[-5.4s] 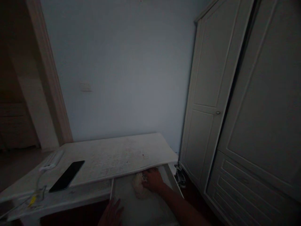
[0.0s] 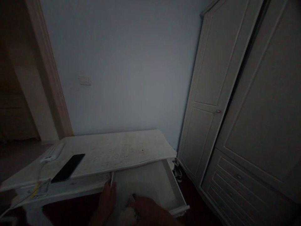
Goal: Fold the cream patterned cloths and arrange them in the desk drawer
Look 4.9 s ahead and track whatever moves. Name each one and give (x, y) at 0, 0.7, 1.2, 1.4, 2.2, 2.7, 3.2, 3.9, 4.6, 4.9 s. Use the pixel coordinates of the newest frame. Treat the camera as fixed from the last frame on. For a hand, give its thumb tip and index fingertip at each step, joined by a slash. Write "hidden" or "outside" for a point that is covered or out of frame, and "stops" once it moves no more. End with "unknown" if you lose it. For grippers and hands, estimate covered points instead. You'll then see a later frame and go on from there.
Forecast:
cream patterned cloth: (138, 213) (114, 218) (174, 205) (175, 201) (176, 194) (168, 173) (173, 185) (176, 188) (168, 175) (176, 188)

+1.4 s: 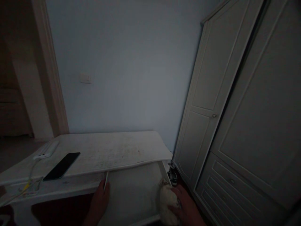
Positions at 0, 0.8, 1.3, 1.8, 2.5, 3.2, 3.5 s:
cream patterned cloth: (168, 203) (169, 195) (163, 175) (167, 187) (170, 190) (163, 177) (170, 190)
right hand: (170, 204)/(168, 187) (169, 187)/(168, 179) (163, 164)/(163, 161) (168, 178)/(167, 174) (170, 182)/(167, 179) (163, 166)/(163, 164) (169, 183)/(168, 180)

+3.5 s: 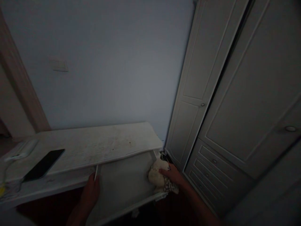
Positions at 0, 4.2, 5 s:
cream patterned cloth: (161, 176) (116, 201) (120, 170)
right hand: (159, 170)/(159, 167) (119, 212)/(123, 201) (120, 178)/(125, 167)

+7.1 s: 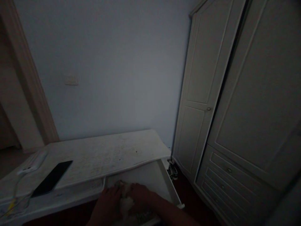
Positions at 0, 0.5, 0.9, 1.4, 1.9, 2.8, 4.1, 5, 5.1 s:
cream patterned cloth: (127, 202) (129, 202) (124, 208) (148, 192) (144, 186) (120, 210) (145, 199) (121, 215) (125, 214)
left hand: (116, 214)/(123, 188) (117, 204)/(120, 205) (114, 203)/(120, 202) (114, 202)/(119, 203) (113, 202)/(119, 203) (111, 200)/(122, 189) (112, 200)/(120, 200) stops
right hand: (130, 216)/(124, 197) (132, 213)/(126, 193) (126, 218)/(121, 198) (147, 189)/(147, 170) (146, 188)/(143, 170) (121, 220)/(115, 199) (145, 205)/(142, 186) (122, 225)/(116, 217) (130, 221)/(122, 213)

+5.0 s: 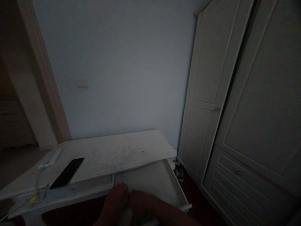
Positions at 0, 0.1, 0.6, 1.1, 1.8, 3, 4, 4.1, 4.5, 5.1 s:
cream patterned cloth: (129, 212) (133, 211) (156, 188) (130, 210) (151, 181) (151, 182) (125, 220) (133, 218) (148, 210) (161, 210)
left hand: (123, 194)/(126, 196) (122, 196)/(126, 197) (121, 193)/(126, 194) (127, 191)/(129, 184) (126, 189)/(130, 188) (124, 188)/(126, 191) (122, 188)/(125, 187) (123, 188)/(125, 186) (123, 189)/(125, 188) (124, 188)/(124, 189)
right hand: (130, 223)/(124, 214) (138, 219)/(130, 210) (152, 183)/(150, 171) (124, 218)/(119, 209) (148, 176)/(146, 167) (147, 176)/(146, 166) outside/(120, 218) (129, 223)/(128, 216) (147, 219)/(145, 211) (158, 210)/(152, 204)

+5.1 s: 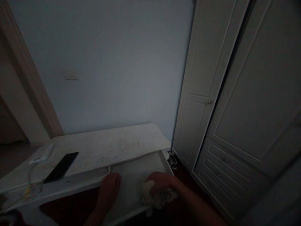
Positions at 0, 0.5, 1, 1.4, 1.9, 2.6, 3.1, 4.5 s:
cream patterned cloth: (155, 195) (160, 204) (140, 205) (165, 203) (132, 206) (136, 205) (152, 208) (127, 208)
right hand: (152, 195)/(147, 190) (147, 209)/(147, 198) (112, 225)/(114, 213) (157, 199)/(156, 190) (108, 224)/(113, 216) (122, 224)/(126, 211) (145, 204)/(145, 199) outside/(119, 213)

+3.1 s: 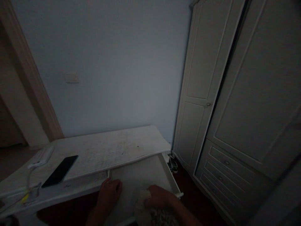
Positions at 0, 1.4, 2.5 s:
cream patterned cloth: (151, 211) (126, 211) (119, 212)
right hand: (145, 207)/(144, 202) outside/(118, 216) (109, 225)/(118, 213)

